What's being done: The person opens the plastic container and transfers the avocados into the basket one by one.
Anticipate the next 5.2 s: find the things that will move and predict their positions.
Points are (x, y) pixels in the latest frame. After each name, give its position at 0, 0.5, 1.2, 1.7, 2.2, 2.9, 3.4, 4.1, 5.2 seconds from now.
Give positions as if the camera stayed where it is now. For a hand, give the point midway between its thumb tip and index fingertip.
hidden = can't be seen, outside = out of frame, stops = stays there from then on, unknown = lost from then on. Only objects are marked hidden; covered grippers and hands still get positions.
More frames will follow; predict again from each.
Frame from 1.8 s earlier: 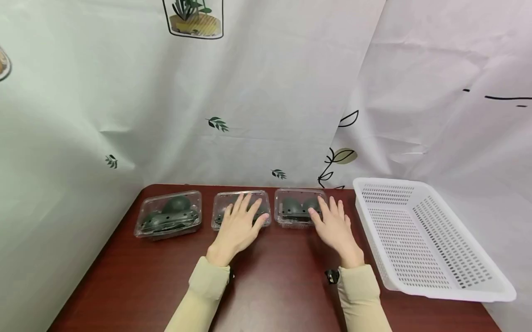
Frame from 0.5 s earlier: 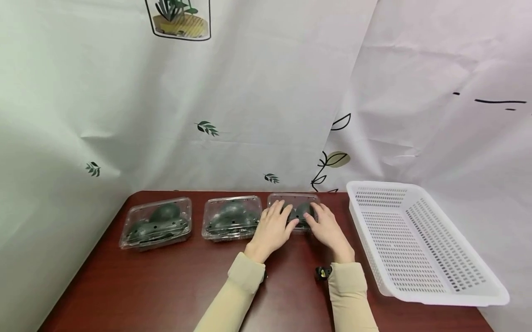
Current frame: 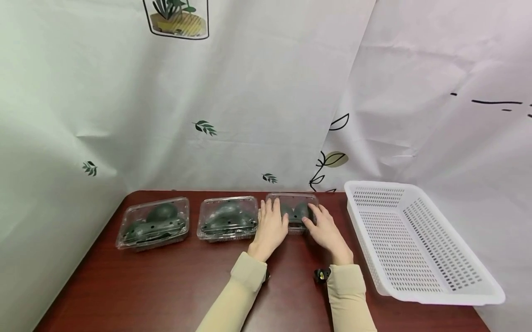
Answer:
left hand: (279, 207) (272, 203) (265, 205) (265, 212) (271, 216) stops
right hand: (304, 213) (295, 217) (276, 227) (274, 228) (274, 228) (279, 218) (280, 212) (321, 219) (326, 225)

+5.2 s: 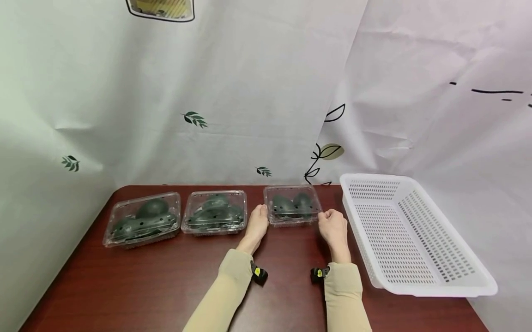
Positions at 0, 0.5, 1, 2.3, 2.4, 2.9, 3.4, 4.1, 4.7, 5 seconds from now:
right hand: (321, 220) (321, 217) (321, 220) (307, 201) (307, 198) (307, 186) (306, 171) (303, 162) (300, 157) (301, 154)

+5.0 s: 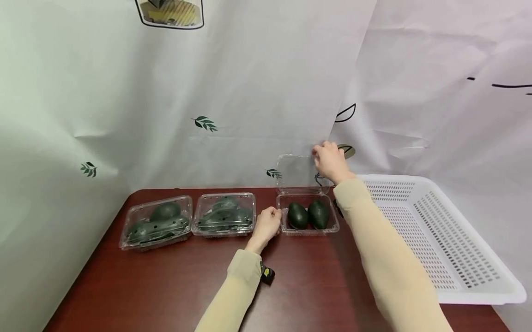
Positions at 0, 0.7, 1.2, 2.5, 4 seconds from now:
dark green avocado: (298, 216) (298, 216) (298, 216) (292, 218) (315, 183)
right hand: (311, 156) (301, 166) (301, 192) (292, 219) (316, 182)

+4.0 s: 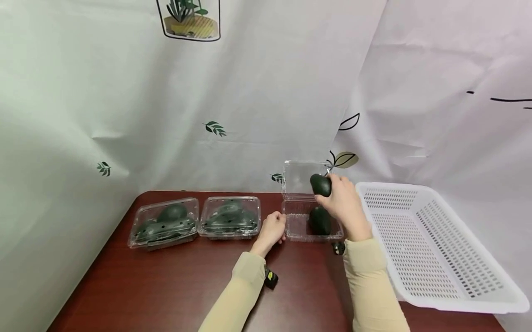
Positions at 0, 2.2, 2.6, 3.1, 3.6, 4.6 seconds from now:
dark green avocado: (322, 185) (378, 214) (378, 214) stops
right hand: (321, 186) (375, 217) (375, 218) (380, 205) (369, 175) (318, 205)

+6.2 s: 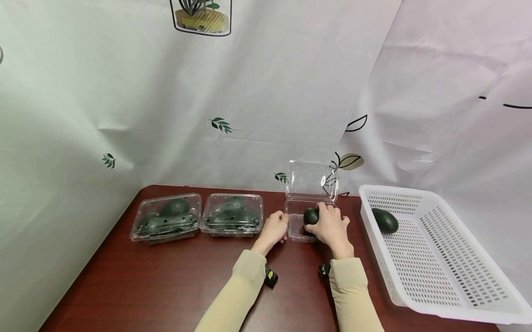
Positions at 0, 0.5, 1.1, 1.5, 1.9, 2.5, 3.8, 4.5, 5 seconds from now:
dark green avocado: (313, 219) (313, 213) (317, 207) (322, 204) (327, 201) (353, 196) (418, 204) (416, 229) (413, 231)
right hand: (309, 220) (309, 214) (313, 208) (318, 205) (323, 202) (351, 194) (417, 199) (413, 227) (412, 229)

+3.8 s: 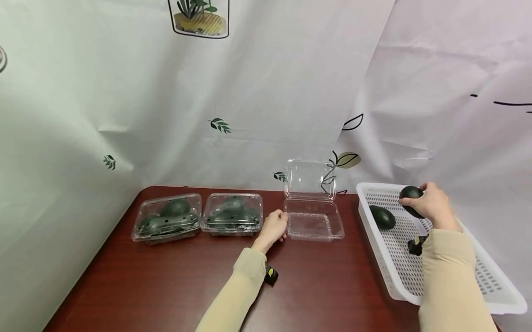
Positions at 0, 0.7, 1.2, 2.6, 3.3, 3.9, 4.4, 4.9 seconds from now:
dark green avocado: (413, 200) (411, 225) (409, 227) hidden (427, 235) stops
left hand: (284, 219) (284, 220) (285, 220) (283, 213) (286, 211) (244, 205) (215, 199) (203, 198)
right hand: (412, 195) (409, 223) (408, 225) (391, 185) (333, 188) (290, 195) (262, 200) (239, 209)

